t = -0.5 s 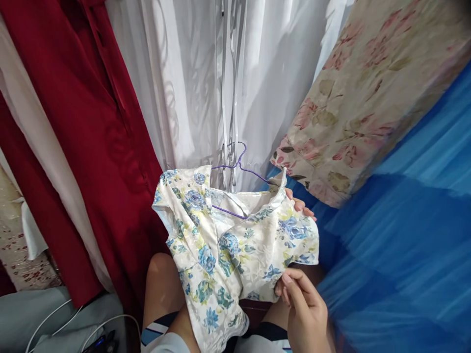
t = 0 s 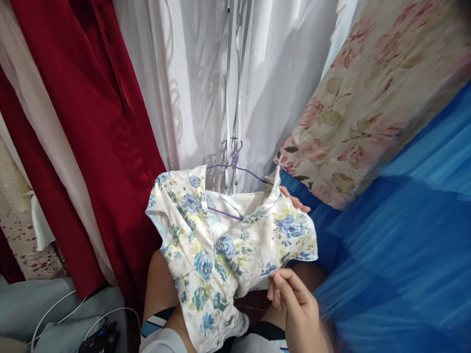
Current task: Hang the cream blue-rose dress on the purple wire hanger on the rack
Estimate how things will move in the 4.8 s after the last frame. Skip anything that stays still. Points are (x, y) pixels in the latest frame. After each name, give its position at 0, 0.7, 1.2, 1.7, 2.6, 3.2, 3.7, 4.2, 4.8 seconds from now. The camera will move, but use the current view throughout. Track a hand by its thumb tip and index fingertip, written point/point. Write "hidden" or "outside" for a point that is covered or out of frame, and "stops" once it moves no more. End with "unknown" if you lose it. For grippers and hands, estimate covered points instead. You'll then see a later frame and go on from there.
cream blue-rose dress: (227, 250) (230, 233) (232, 240) (236, 234) (230, 227) (238, 235) (248, 232) (257, 228) (257, 278)
right hand: (276, 276)/(270, 281) (226, 248)/(230, 261) (239, 260)/(247, 280) (241, 246)/(247, 262) (244, 187)/(242, 196) (236, 210)/(241, 222) (266, 234)/(261, 241) (259, 252)/(260, 252) (261, 246)/(262, 249)

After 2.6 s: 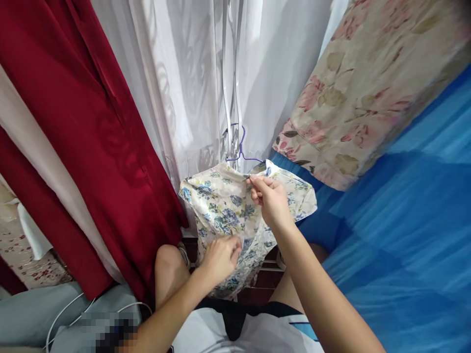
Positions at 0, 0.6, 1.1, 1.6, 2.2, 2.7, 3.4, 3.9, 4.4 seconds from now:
cream blue-rose dress: (237, 218) (247, 225) (254, 220) (263, 215) (267, 264) (221, 225) (240, 222) (247, 223) (242, 225)
left hand: (237, 247)/(242, 244) (215, 163)/(218, 168) (197, 199)/(201, 205) (236, 210)/(240, 216) (242, 257)/(235, 264) (182, 189)/(185, 183) (204, 177)/(204, 173) (190, 179)/(189, 178) (181, 188)/(183, 185)
right hand: (250, 175)/(248, 185) (242, 200)/(248, 212) (274, 221)/(269, 228) (266, 238)/(267, 239) (270, 234)/(270, 236) (251, 191)/(257, 198) (289, 197)/(295, 173) unknown

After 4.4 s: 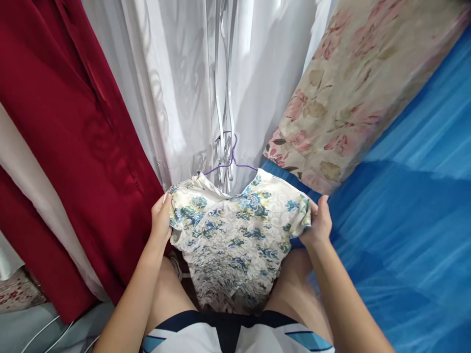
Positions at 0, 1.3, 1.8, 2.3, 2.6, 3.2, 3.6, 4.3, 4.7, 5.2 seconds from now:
cream blue-rose dress: (235, 230) hidden hidden (215, 241) (212, 240) (219, 233) (220, 226) (221, 230) (216, 216) (243, 248)
purple wire hanger: (233, 175) hidden hidden (220, 175) stops
right hand: (299, 192)/(280, 191) (319, 311)/(279, 295) (287, 266)/(289, 276) (232, 257)/(235, 256) (221, 254)/(224, 260) (222, 263)/(224, 273) (227, 186)/(228, 196) (222, 186)/(224, 194) (218, 217)/(222, 225) (242, 247)/(242, 248)

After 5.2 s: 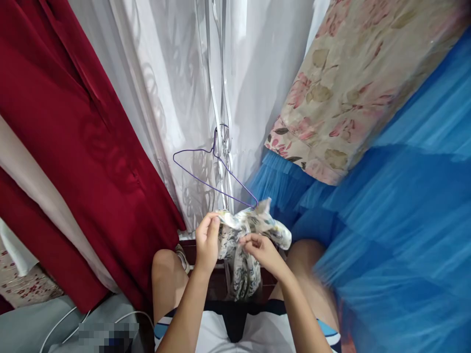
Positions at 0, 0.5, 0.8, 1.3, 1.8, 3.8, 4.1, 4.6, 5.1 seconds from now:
cream blue-rose dress: (245, 243) (261, 271) (265, 223) (235, 223) (235, 221) (229, 218) (236, 228) (236, 232) (239, 226)
purple wire hanger: (214, 172) (214, 172) (214, 172) (214, 172) (217, 171) (247, 161) (234, 171) stops
left hand: (218, 219)/(223, 220) (258, 249)/(268, 240) (225, 232)/(222, 236) unknown
right hand: (245, 242)/(245, 243) (271, 226)/(262, 224) (273, 170)/(276, 178) (253, 176)/(243, 174) (261, 177)/(256, 181) (287, 191)/(293, 162) (288, 192)/(283, 159) (256, 241)/(251, 244) (241, 246)/(248, 259)

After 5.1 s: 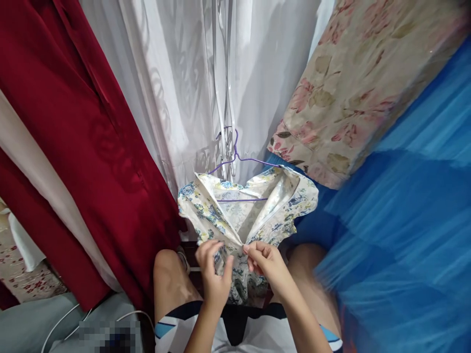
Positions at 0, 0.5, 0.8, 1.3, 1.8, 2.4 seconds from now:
cream blue-rose dress: (241, 227) (239, 225) (239, 221) (242, 223) (251, 215) (260, 257)
left hand: (229, 257)/(219, 245) (245, 255)/(250, 257) (238, 248)/(243, 244) (235, 174)/(237, 173) (194, 209)/(195, 214) (255, 221)/(259, 221)
right hand: (243, 247)/(249, 260) (258, 193)/(260, 208) (249, 170)/(247, 180) (244, 191)/(249, 201) (253, 224)/(252, 233) (258, 249)/(259, 237)

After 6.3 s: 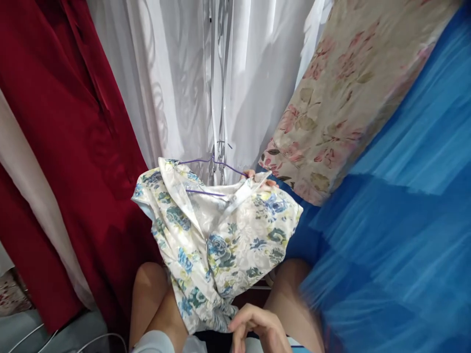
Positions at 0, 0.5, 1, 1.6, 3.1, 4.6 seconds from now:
cream blue-rose dress: hidden hidden (210, 244) (215, 234) (219, 224) (269, 262)
right hand: (271, 325)/(231, 330) (236, 277)/(230, 283) (226, 254)/(227, 265) (220, 228)/(223, 241) (208, 237)/(212, 246) (278, 232)/(279, 235)

